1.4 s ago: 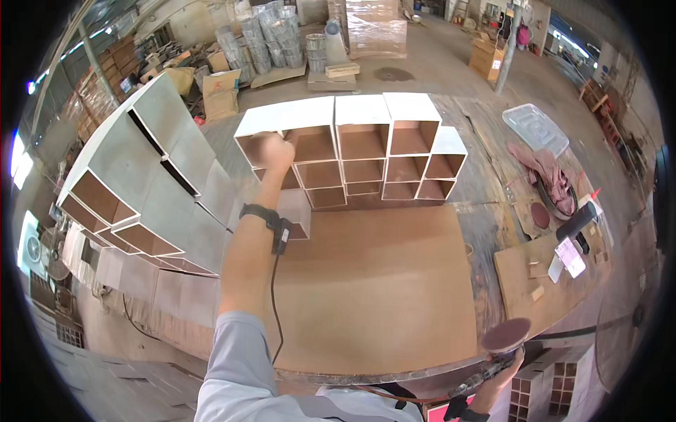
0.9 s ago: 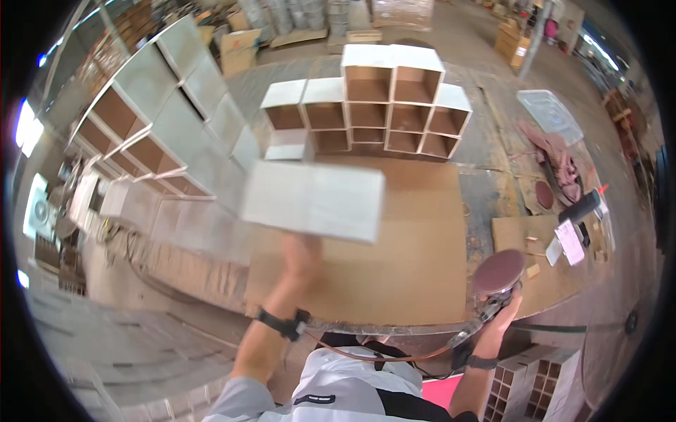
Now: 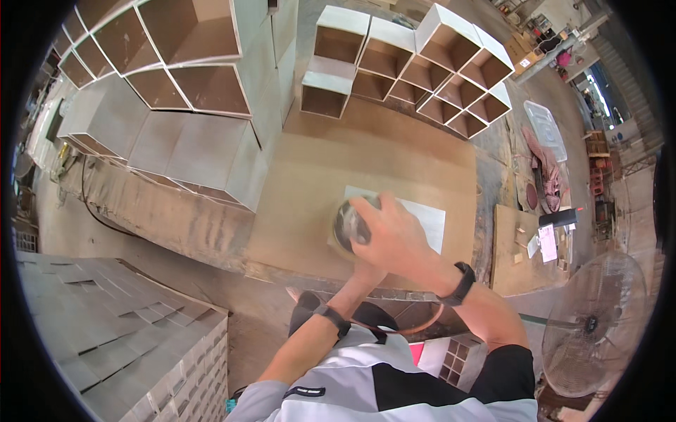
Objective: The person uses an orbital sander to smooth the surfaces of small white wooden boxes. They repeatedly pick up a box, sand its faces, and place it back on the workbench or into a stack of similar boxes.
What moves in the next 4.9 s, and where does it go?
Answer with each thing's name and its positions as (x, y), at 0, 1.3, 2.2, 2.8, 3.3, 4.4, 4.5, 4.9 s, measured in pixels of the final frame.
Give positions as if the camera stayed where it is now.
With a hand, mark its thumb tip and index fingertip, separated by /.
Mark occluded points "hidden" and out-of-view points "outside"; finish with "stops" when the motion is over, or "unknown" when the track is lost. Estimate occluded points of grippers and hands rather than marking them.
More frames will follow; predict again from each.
pneumatic orbital sander: (357, 225) (412, 236) (464, 236) (486, 235) (489, 242) (453, 220) (437, 216) (341, 224)
small white wooden box: (364, 203) (355, 218) (349, 205) (343, 207) (334, 208) (344, 213) (342, 211) (349, 193)
small white wooden box: (423, 227) (410, 218) (360, 180) (399, 220) (393, 223) (396, 243) (396, 244) (416, 237)
left hand: (401, 241)/(389, 216) (388, 252)/(383, 239) (387, 220)/(381, 224) (369, 244)/(364, 245) (369, 241)/(363, 245) (351, 256)/(354, 270) (353, 258)/(342, 254) (378, 245)/(369, 224)
right hand: (359, 239)/(356, 202) (411, 255)/(411, 220) (439, 181)/(446, 153) (489, 237)/(500, 217) (492, 245)/(505, 226) (457, 226)/(469, 193) (439, 224)/(448, 190) (345, 236)/(339, 204)

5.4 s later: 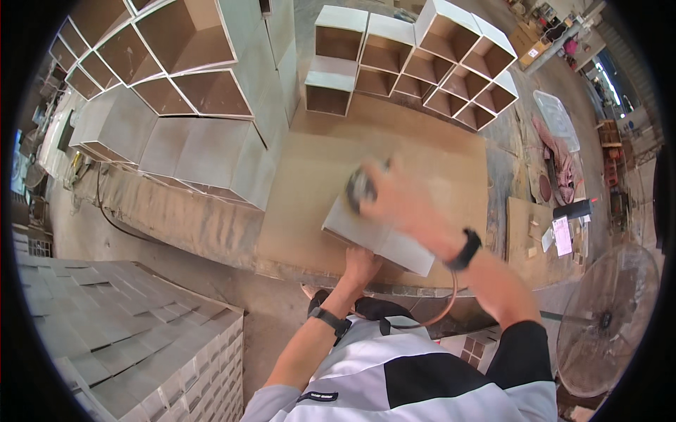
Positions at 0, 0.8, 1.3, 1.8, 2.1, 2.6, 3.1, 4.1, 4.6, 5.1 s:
pneumatic orbital sander: (365, 190) (431, 215) (428, 230) (508, 245) (505, 263) (500, 259) (507, 253) (415, 180) (444, 189) (399, 188)
small white wooden box: (349, 216) (358, 212) (354, 210) (350, 207) (345, 197) (349, 196) (349, 196) (358, 188) (358, 202) (356, 200)
small white wooden box: (410, 248) (409, 244) (403, 241) (410, 239) (410, 239) (410, 239) (409, 223) (411, 229) (409, 229) (410, 239)
left hand: (379, 251)/(378, 234) (376, 250)/(379, 236) (371, 249)/(372, 237) (370, 260)/(359, 236) (335, 217)/(334, 207) (373, 256)/(369, 256) (407, 268)/(409, 255) (398, 241)/(387, 210) (392, 263)/(379, 220) (378, 247)/(377, 231)
right hand: (366, 202)/(366, 169) (419, 238)/(426, 209) (427, 243)/(431, 210) (516, 251)/(530, 240) (510, 269)/(521, 258) (505, 266)/(517, 254) (513, 260)/(525, 246) (423, 186)/(431, 149) (450, 196)/(461, 156) (403, 198)/(409, 155)

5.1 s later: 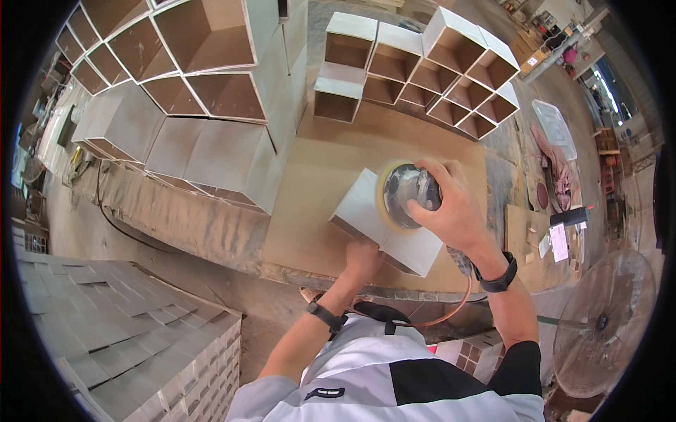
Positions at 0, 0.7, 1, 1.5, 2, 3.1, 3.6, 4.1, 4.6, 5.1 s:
pneumatic orbital sander: (409, 195) (383, 181) (361, 171) (434, 216) (401, 244) (509, 262) (500, 269) (491, 221) (385, 228) (387, 185)
small white wooden box: (361, 206) (362, 213) (363, 218) (370, 209) (364, 205) (349, 200) (357, 180) (374, 211) (369, 203) (372, 222)
small white wooden box: (413, 245) (414, 246) (410, 247) (412, 246) (411, 228) (395, 233) (407, 228) (419, 241) (436, 241) (422, 251)
left hand: (381, 252)/(381, 236) (381, 251)/(381, 238) (380, 250)/(379, 242) (375, 253)/(377, 240) (376, 248)/(379, 231) (364, 242)/(365, 233) (368, 220)/(376, 213) (381, 252)/(366, 248) (404, 243)/(395, 222) (388, 256)/(392, 238)
right hand: (412, 204)/(419, 164) (387, 187)/(387, 157) (365, 176)/(366, 154) (430, 220)/(440, 193) (404, 260)/(408, 230) (512, 268)/(525, 259) (507, 276)/(511, 267) (493, 227)/(505, 197) (392, 238)/(389, 206) (394, 192)/(394, 168)

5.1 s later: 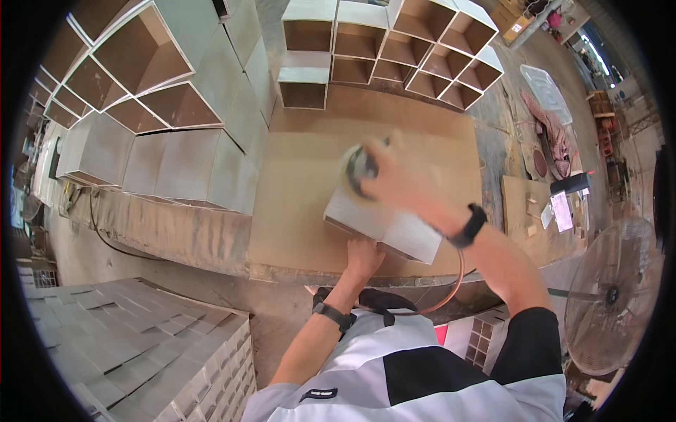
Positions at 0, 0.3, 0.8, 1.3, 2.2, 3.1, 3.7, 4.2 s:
pneumatic orbital sander: (362, 172) (355, 175) (348, 225) (424, 213) (458, 186) (516, 220) (528, 198) (508, 185)
small white wooden box: (357, 211) (355, 212) (351, 188) (357, 202) (349, 198) (493, 244) (346, 193) (174, 252)
small white wooden box: (413, 236) (409, 237) (419, 218) (406, 232) (401, 223) (515, 260) (395, 217) (273, 267)
left hand: (379, 244)/(380, 225) (380, 243)/(378, 225) (386, 233)/(381, 221) (376, 244)/(375, 229) (370, 243)/(366, 235) (529, 394)/(545, 379) (356, 239)/(353, 234) (237, 301)/(222, 283)
right hand: (369, 179)/(368, 153) (358, 185)/(359, 160) (360, 224)/(353, 196) (426, 226)/(427, 193) (456, 189)/(460, 165) (525, 232)/(516, 222) (517, 193)/(505, 182) (498, 188)/(485, 178)

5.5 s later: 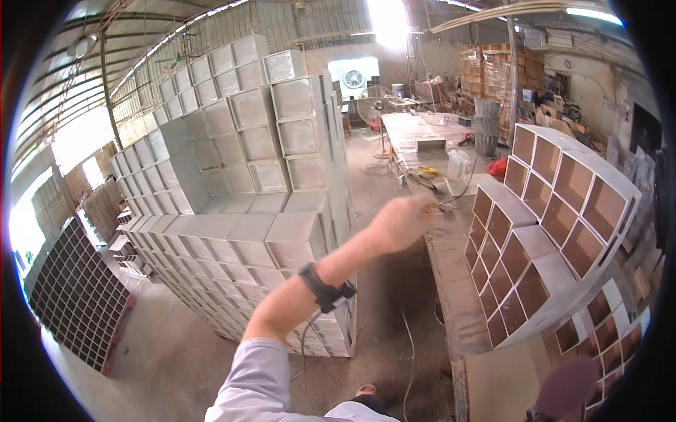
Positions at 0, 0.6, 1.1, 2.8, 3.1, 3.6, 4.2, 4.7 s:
pneumatic orbital sander: (566, 392) hidden hidden outside (496, 421) outside hidden hidden
small white wooden box: (285, 66) (285, 66) (285, 66) hidden hidden (510, 82) (544, 415) (548, 418)
left hand: (432, 220)/(434, 204) (251, 52)/(249, 48) (281, 41)/(281, 34) unknown
right hand: (548, 349)/(543, 337) (504, 282)/(498, 274) (513, 244)/(507, 239) outside outside unknown

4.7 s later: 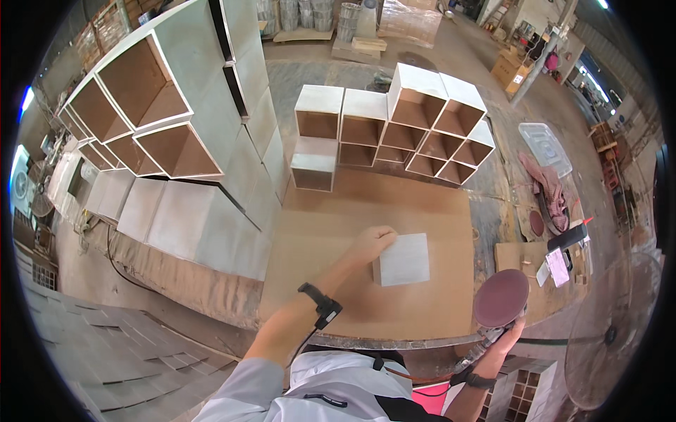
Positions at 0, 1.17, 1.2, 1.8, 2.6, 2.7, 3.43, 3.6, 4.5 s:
pneumatic orbital sander: (502, 302) (496, 311) (496, 310) (484, 314) (478, 312) (477, 310) (482, 315) (484, 312) (505, 269)
small white wooden box: (402, 260) (402, 260) (402, 260) (402, 260) (375, 260) (374, 259) (358, 253) (375, 266) (421, 274)
small white wooden box: (314, 165) (324, 209) (326, 212) (333, 223) (333, 223) (333, 223) (314, 225) (325, 249) (372, 264)
left hand: (395, 237)/(396, 241) (308, 224)/(309, 220) (306, 230)/(307, 226) (375, 248)/(372, 234) (364, 277)/(361, 274) (354, 285)/(350, 278) (329, 263)/(327, 245) (352, 279)/(342, 260) (397, 292)/(394, 277)
right hand: (521, 313)/(511, 299) (515, 322)/(506, 310) (513, 321)/(505, 309) (502, 324)/(496, 312) (489, 323)/(492, 311) (491, 317)/(492, 304) (496, 321)/(496, 308) (499, 319)/(499, 304) (523, 267)/(520, 244)

